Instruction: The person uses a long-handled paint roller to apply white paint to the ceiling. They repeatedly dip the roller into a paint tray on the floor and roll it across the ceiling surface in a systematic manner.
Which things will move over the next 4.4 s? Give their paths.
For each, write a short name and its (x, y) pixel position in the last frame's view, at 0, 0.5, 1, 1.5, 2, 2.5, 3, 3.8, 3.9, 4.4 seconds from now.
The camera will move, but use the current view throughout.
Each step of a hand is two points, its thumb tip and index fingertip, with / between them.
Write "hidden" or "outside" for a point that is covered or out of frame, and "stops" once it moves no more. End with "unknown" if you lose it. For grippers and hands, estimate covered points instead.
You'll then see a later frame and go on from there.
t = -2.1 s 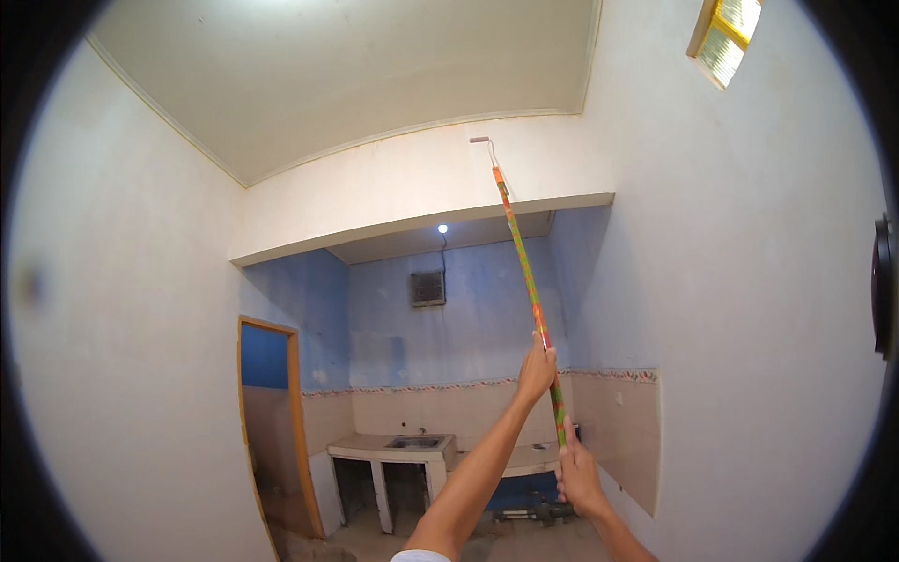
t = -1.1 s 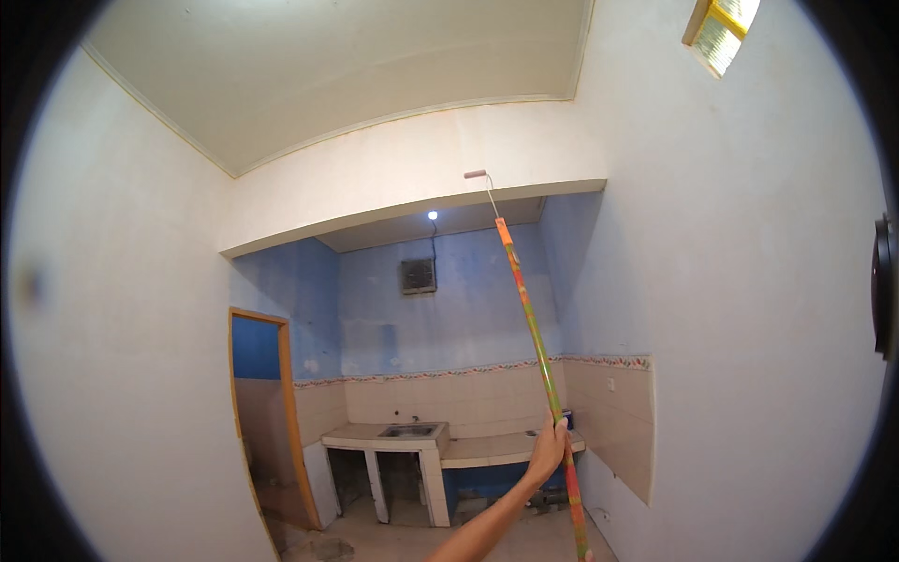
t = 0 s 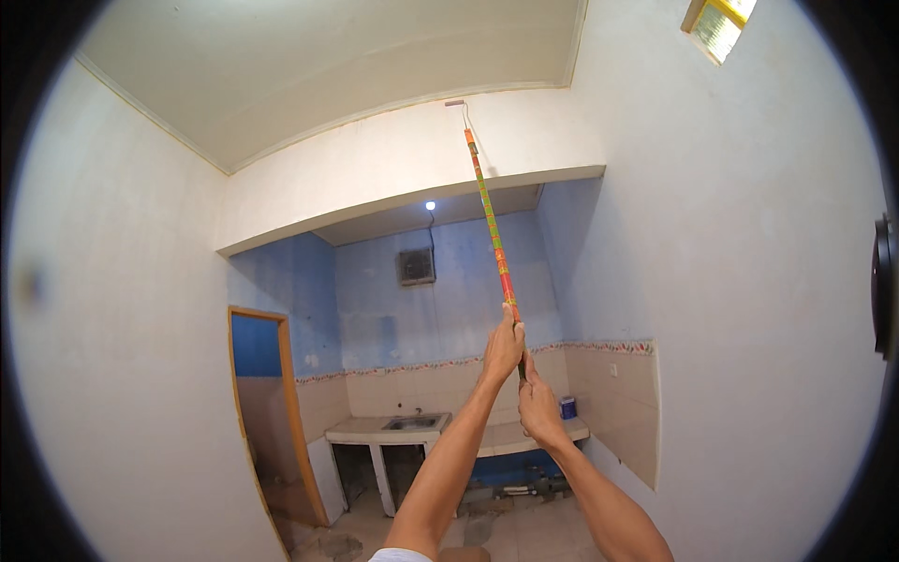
paint roller on a long green and orange pole: (493, 228) (492, 237) (504, 323) (515, 374) (509, 353) (515, 375) (507, 323) (514, 250) (519, 257) (507, 364)
left hand: (520, 322)/(503, 302) (522, 331)/(500, 311) (528, 404)/(504, 384) (541, 469)/(516, 448) (532, 445)/(508, 423) (539, 475)/(513, 453) (528, 437)/(507, 414) (514, 435)/(501, 414) (515, 435)/(503, 414) (523, 446)/(528, 440)
right hand: (527, 377)/(528, 345) (532, 408)/(537, 377) (540, 538)/(537, 549) outside outside outside (537, 549)/(537, 545) (553, 390)/(558, 361) (554, 411)/(559, 381) outside

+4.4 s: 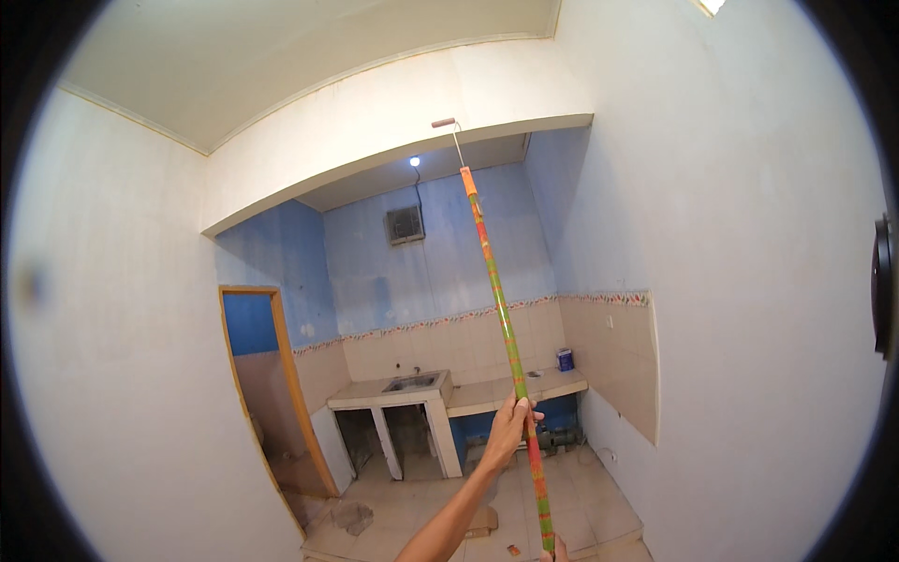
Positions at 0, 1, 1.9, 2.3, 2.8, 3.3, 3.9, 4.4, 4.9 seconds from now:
paint roller on a long green and orange pole: (504, 316) (521, 310) (542, 309) (546, 320) (549, 362) (548, 424) outside outside outside
left hand: (524, 401)/(529, 394) (549, 427)/(529, 401) (573, 431)/(549, 405) (573, 423)/(551, 397) (576, 483)/(553, 457) (571, 506)/(563, 486) outside outside outside
right hand: (546, 550)/(555, 533) (555, 553)/(556, 539) (571, 556)/(575, 537) (575, 540)/(585, 516) outside (579, 530)/(580, 515) outside unknown

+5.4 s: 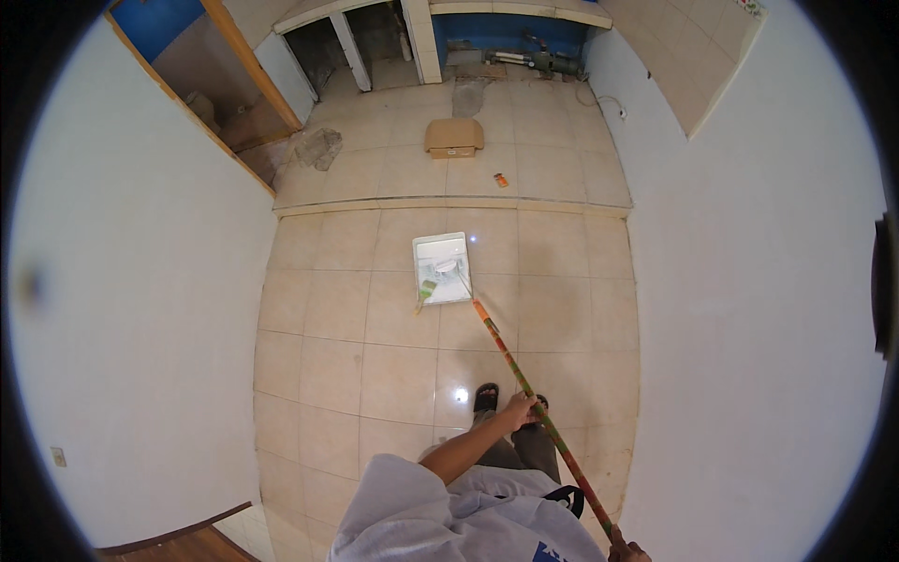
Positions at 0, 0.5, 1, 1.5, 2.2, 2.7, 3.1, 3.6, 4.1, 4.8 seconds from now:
paint roller on a long green and orange pole: (523, 382) (527, 385) (524, 385) (533, 388) (510, 163) hidden hidden hidden hidden hidden
left hand: (536, 396)/(536, 397) (544, 408)/(543, 404) (539, 402)/(538, 403) (544, 397)/(548, 403) (610, 258)/(618, 263) unknown
right hand: (616, 549)/(619, 553) (631, 561)/(631, 559) outside/(614, 549) outside (663, 369)/(663, 359) (718, 278)/(713, 247) (731, 255)/(730, 218) (774, 152)/(780, 118) unknown

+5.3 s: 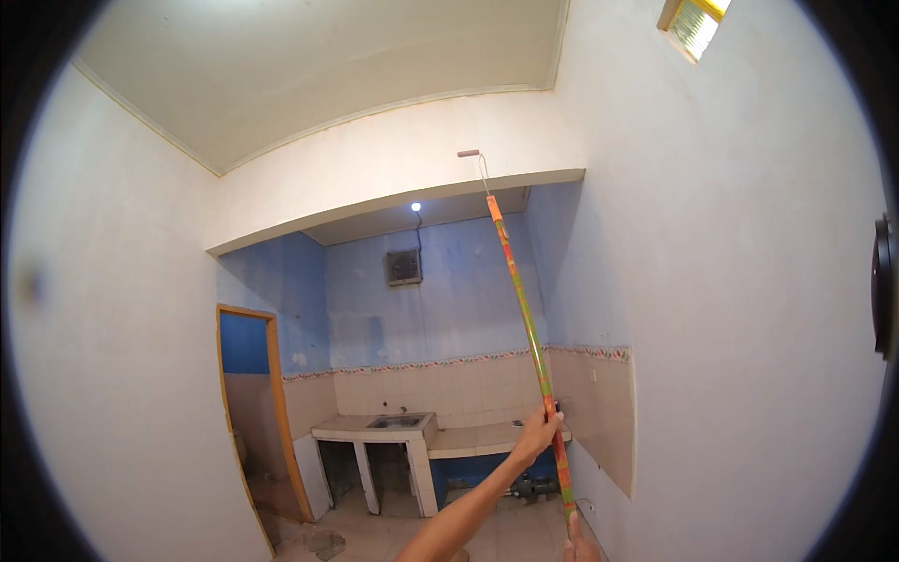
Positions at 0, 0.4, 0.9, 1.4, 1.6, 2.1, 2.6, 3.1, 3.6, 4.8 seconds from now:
paint roller on a long green and orange pole: (531, 333) (536, 341) (516, 318) (514, 314) (517, 309) (520, 321) (525, 351) (528, 352) (521, 333) (527, 332)
left hand: (559, 416)/(556, 416) (567, 429)/(565, 423) (538, 397)/(529, 380) (529, 384)/(528, 377) (536, 387)/(527, 370) (538, 384)/(530, 372) (544, 410)/(543, 401) (547, 417)/(550, 414) (538, 394)/(529, 380) (548, 400)/(540, 380)
right hand: (568, 541)/(566, 534) (575, 546)/(573, 535) (539, 461)/(548, 429) (534, 439)/(536, 408) (541, 456)/(546, 425) (558, 536)/(557, 521) outside outside outside (560, 559)/(561, 543)

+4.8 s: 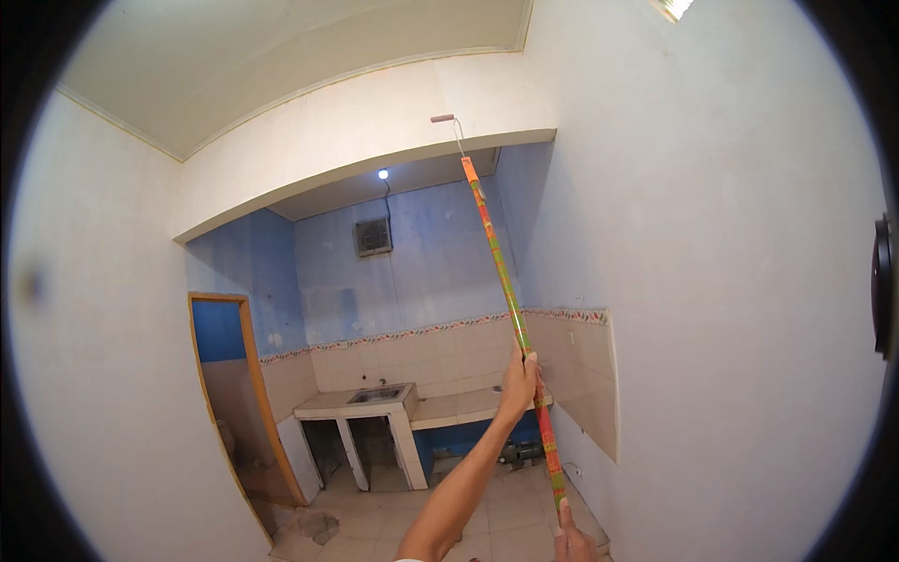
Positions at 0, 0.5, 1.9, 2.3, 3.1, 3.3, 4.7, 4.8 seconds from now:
paint roller on a long green and orange pole: (506, 284) (516, 317) (531, 329) (521, 289) (504, 292) (482, 277) (541, 326) (550, 324)
left hand: (534, 359)/(522, 338) (549, 402)/(528, 380) (562, 408)/(546, 385) (548, 358)/(537, 340) (529, 385)/(514, 363) (491, 409)/(477, 387) (469, 532)/(477, 519) (471, 538)/(479, 526)
right hand: (563, 535)/(562, 517) outside/(574, 547) outside/(595, 546) (578, 541)/(582, 518) (556, 526)/(557, 502) (528, 473)/(536, 436) (609, 528)/(618, 499) (623, 521)/(630, 493)

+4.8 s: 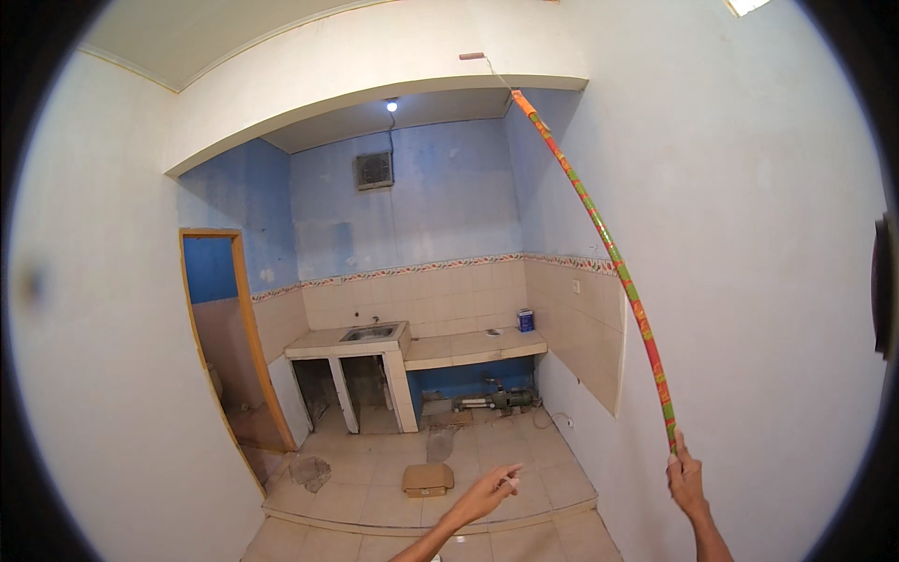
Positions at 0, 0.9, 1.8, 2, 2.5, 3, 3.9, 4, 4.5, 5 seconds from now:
paint roller on a long green and orange pole: (605, 239) (555, 111) (588, 130) (585, 95) (467, 72) (472, 170) (449, 192) (457, 229) (505, 349) outside
left hand: (516, 481)/(520, 467) (496, 503)/(500, 491) (493, 549)/(500, 537) (496, 548)/(502, 535) (533, 498)/(542, 478) (524, 558)/(532, 540) (490, 527)/(499, 515) (474, 497)/(483, 482) (518, 455)/(530, 444) (563, 560)/outside
right hand: (674, 458)/(680, 428) (625, 239)/(620, 202) (693, 294)/(687, 261) (695, 232)/(683, 199) (537, 243)/(541, 191) (540, 409)/(549, 349) (498, 430)/(512, 372) (499, 476)/(515, 424) outside unknown

